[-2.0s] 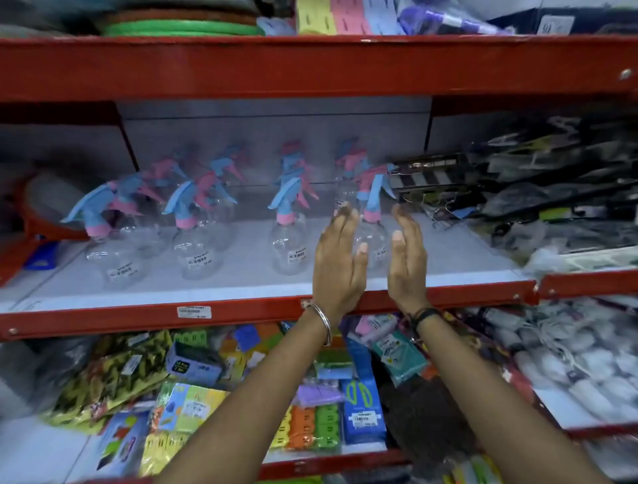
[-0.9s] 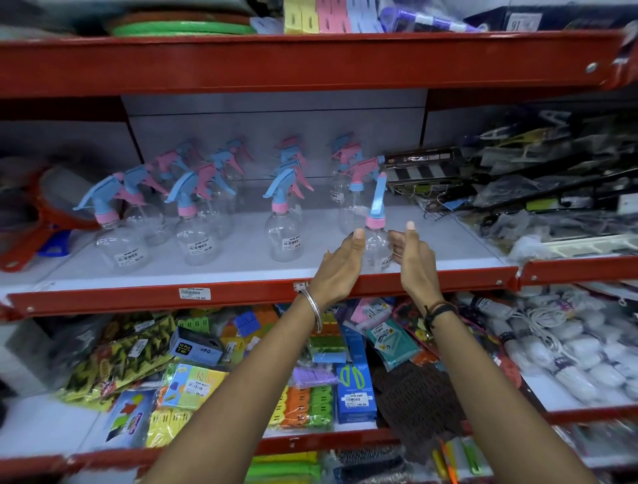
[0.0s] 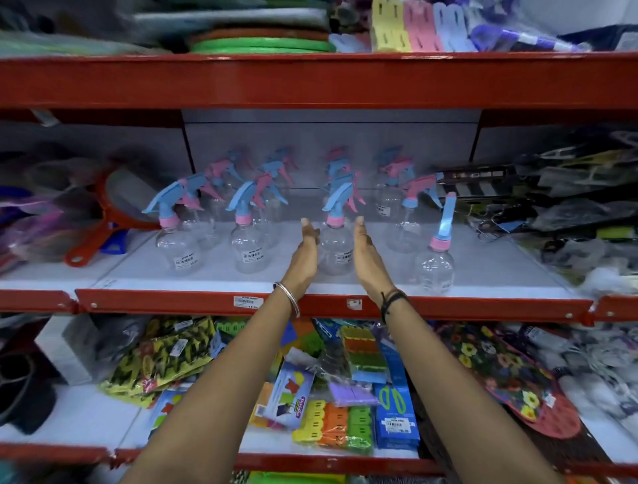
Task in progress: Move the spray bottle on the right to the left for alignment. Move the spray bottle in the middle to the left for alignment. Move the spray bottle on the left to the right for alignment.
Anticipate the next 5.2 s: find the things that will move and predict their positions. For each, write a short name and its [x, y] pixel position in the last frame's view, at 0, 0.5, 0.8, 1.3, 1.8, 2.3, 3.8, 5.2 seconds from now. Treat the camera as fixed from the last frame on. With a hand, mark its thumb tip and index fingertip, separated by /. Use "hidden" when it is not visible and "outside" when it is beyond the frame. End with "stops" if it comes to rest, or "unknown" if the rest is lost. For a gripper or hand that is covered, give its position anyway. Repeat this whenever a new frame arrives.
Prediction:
clear spray bottle with blue and pink head: [336, 230] [340, 248] stops
clear spray bottle with blue and pink head: [245, 228] [245, 228] [245, 228] [245, 228] [243, 232] [241, 246] [229, 247] [229, 247]
clear spray bottle with blue and pink head: [172, 230] [172, 230] [172, 230] [172, 230] [172, 230] [172, 230] [158, 245] [151, 245]
left hand: [305, 217]/[320, 227] [311, 227]/[324, 258] [296, 233]/[323, 259] [196, 224]/[222, 227] [199, 221]/[236, 231] [189, 236]/[230, 246] [75, 238]/[139, 248] [117, 268]/[146, 250]
right hand: [360, 217]/[351, 221] [370, 229]/[356, 262] [373, 246]/[363, 265] [266, 224]/[266, 226] [266, 211]/[247, 232] [261, 232]/[254, 250] [128, 237]/[161, 237] [187, 263]/[188, 265]

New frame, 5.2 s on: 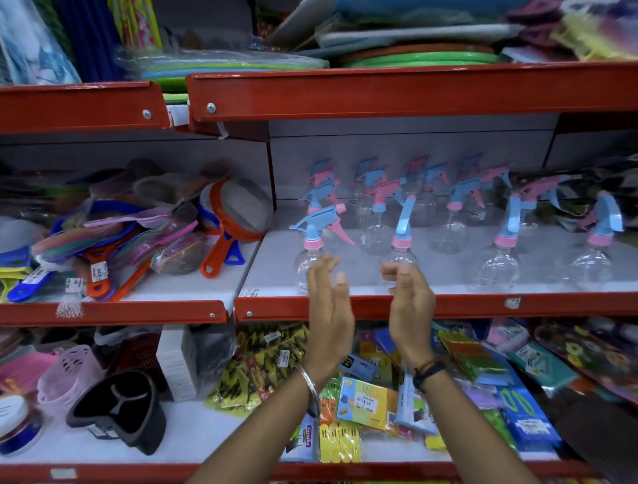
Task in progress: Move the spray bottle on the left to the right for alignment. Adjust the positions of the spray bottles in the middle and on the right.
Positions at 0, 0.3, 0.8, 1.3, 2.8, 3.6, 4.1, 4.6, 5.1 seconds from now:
clear spray bottle with blue and pink head: [597, 247] [597, 247] [597, 247] [597, 247] [597, 247] [597, 247] [606, 246] [617, 247] [628, 247]
left hand: [341, 271]/[344, 254] [394, 268]/[389, 261] [387, 250]/[402, 254] [401, 254]/[388, 251] [535, 255]/[497, 251] [543, 263]/[517, 247] outside/[585, 260] [624, 242]/[582, 251] [624, 256]/[585, 257]
right hand: [405, 264]/[382, 268] [440, 238]/[416, 243] [446, 253]/[418, 274] [437, 255]/[414, 271] [561, 251]/[517, 253] [602, 263]/[552, 263] outside/[601, 246] outside/[620, 262] outside

